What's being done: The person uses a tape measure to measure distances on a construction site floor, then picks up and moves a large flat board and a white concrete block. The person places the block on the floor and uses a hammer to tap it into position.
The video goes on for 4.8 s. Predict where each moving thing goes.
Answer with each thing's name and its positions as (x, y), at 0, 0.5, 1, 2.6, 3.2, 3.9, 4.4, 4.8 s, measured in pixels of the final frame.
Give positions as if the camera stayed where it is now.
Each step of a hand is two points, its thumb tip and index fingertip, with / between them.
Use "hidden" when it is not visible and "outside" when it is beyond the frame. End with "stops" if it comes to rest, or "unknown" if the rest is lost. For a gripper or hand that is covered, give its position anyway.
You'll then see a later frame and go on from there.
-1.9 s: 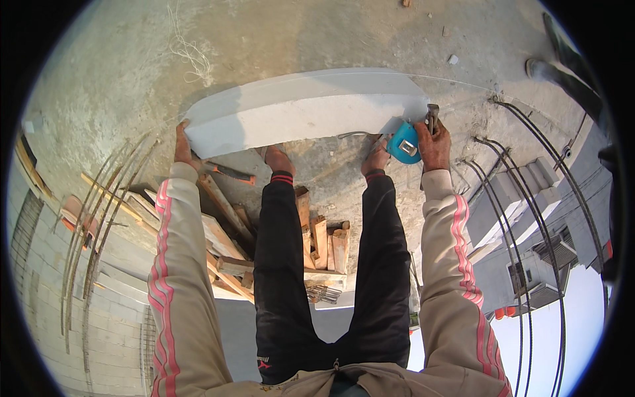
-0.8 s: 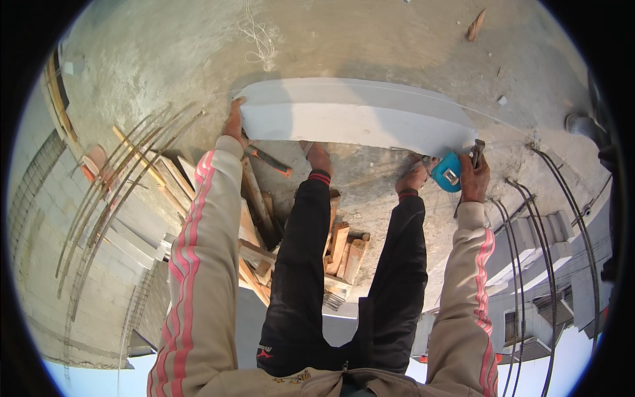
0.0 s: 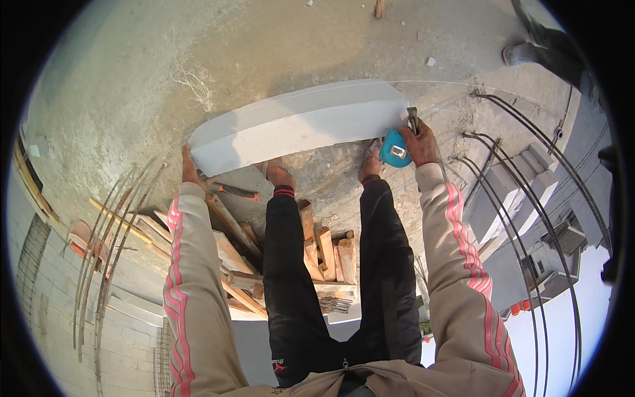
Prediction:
blue tape measure with yellow blade: (396, 150) (395, 255) (373, 360) (479, 352) (459, 363) (429, 350) (431, 340) (419, 360)
metal pincers: (413, 120) (401, 220) (407, 332) (486, 351) (469, 369) (431, 347) (433, 337) (425, 355)
white concrete block: (298, 122) (339, 132) stops
left hand: (183, 144)/(196, 152) (218, 221)/(215, 216) (384, 369)/(384, 343) (491, 349)/(488, 332) (473, 354)/(467, 346) (576, 297)/(571, 254) (464, 284)/(457, 276) (492, 224)/(484, 216)
right hand: (402, 129)/(406, 121) (398, 232)/(398, 221) (400, 352)/(384, 329) (491, 360)/(484, 344) (455, 385)/(471, 358) (427, 356)/(427, 342) (428, 347)/(429, 332) (420, 364)/(421, 350)

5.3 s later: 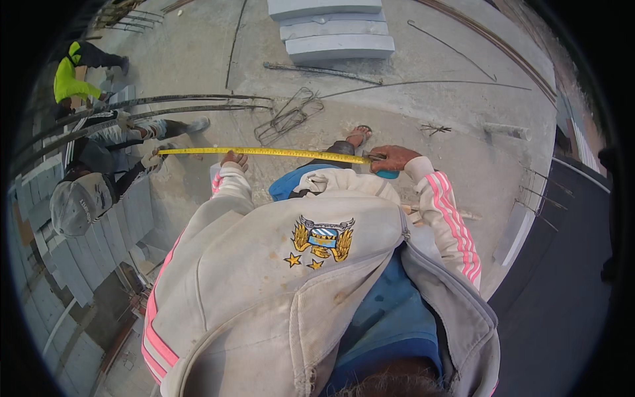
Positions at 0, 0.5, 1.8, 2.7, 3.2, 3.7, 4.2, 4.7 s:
blue tape measure with yellow blade: (386, 170) (409, 141) (512, 198) (542, 211) (551, 243) (549, 246) (550, 257) (541, 259)
metal pincers: (375, 156) (396, 127) (510, 184) (549, 208) (553, 234) (549, 239) (550, 251) (542, 254)
left hand: (227, 151)/(234, 151) (295, 123)/(299, 128) (473, 149)/(465, 142) (530, 197)/(526, 198) (511, 198)/(507, 197) (520, 218)/(517, 217) (519, 226)/(516, 223) (474, 245)/(469, 238)
right hand: (373, 171)/(372, 159) (397, 139)/(393, 134) (512, 197)/(506, 177) (544, 216)/(541, 207) (552, 243)/(551, 231) (549, 247)/(547, 236) (550, 257)/(548, 249) (541, 259)/(539, 251)

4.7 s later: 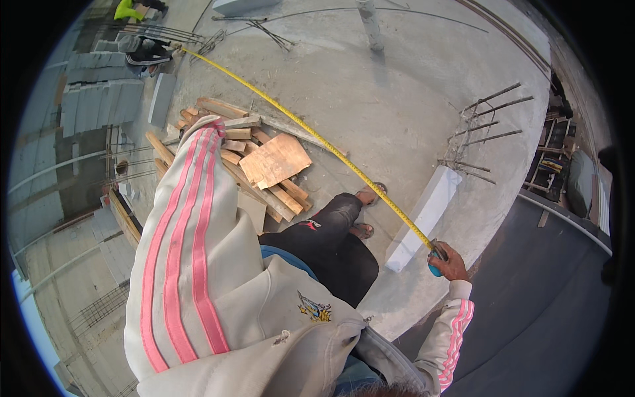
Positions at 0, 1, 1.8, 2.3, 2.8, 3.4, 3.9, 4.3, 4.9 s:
blue tape measure with yellow blade: (436, 264) (447, 225) (446, 223) (447, 215) (448, 212) (462, 218) stops
metal pincers: (439, 252) (449, 220) (449, 216) (451, 208) (451, 204) (464, 208) stops
long grey wooden beam: (296, 133) (301, 136) (302, 144) stops
left hand: (221, 125)/(217, 115) (327, 157)/(327, 144) (348, 136)/(354, 134) (352, 132)/(353, 134) (364, 135)/(365, 138) (360, 134)/(361, 136) (370, 140)/(370, 142) (390, 154)/(390, 157) (393, 155)/(393, 158)
right hand: (432, 260)/(435, 245) (443, 224)/(450, 216) (445, 222)/(448, 212) (445, 213)/(450, 207) (444, 210)/(451, 201) (455, 215)/(467, 203) stops

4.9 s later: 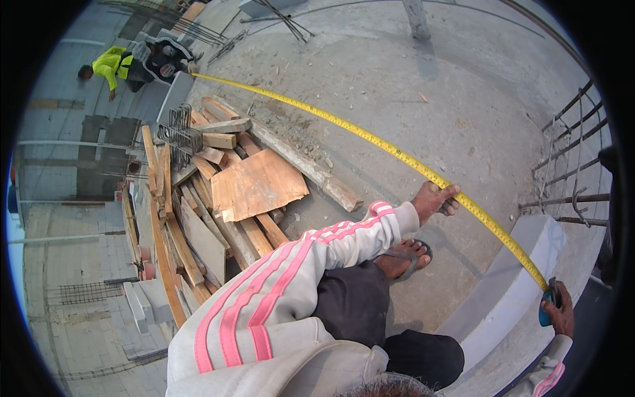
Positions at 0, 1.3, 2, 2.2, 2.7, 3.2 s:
metal pincers: (555, 293) (551, 291) (548, 282) stops
left hand: (457, 188)/(455, 195) (473, 213)/(470, 224) (508, 234)/(505, 228) (524, 242)/(523, 234) (540, 272)/(543, 260) (540, 268)/(544, 260)
right hand: (549, 307)/(556, 284) (538, 306)/(550, 280) (534, 299)/(550, 274) (533, 299)/(550, 275) (534, 298)/(549, 280) (534, 292)/(553, 280)

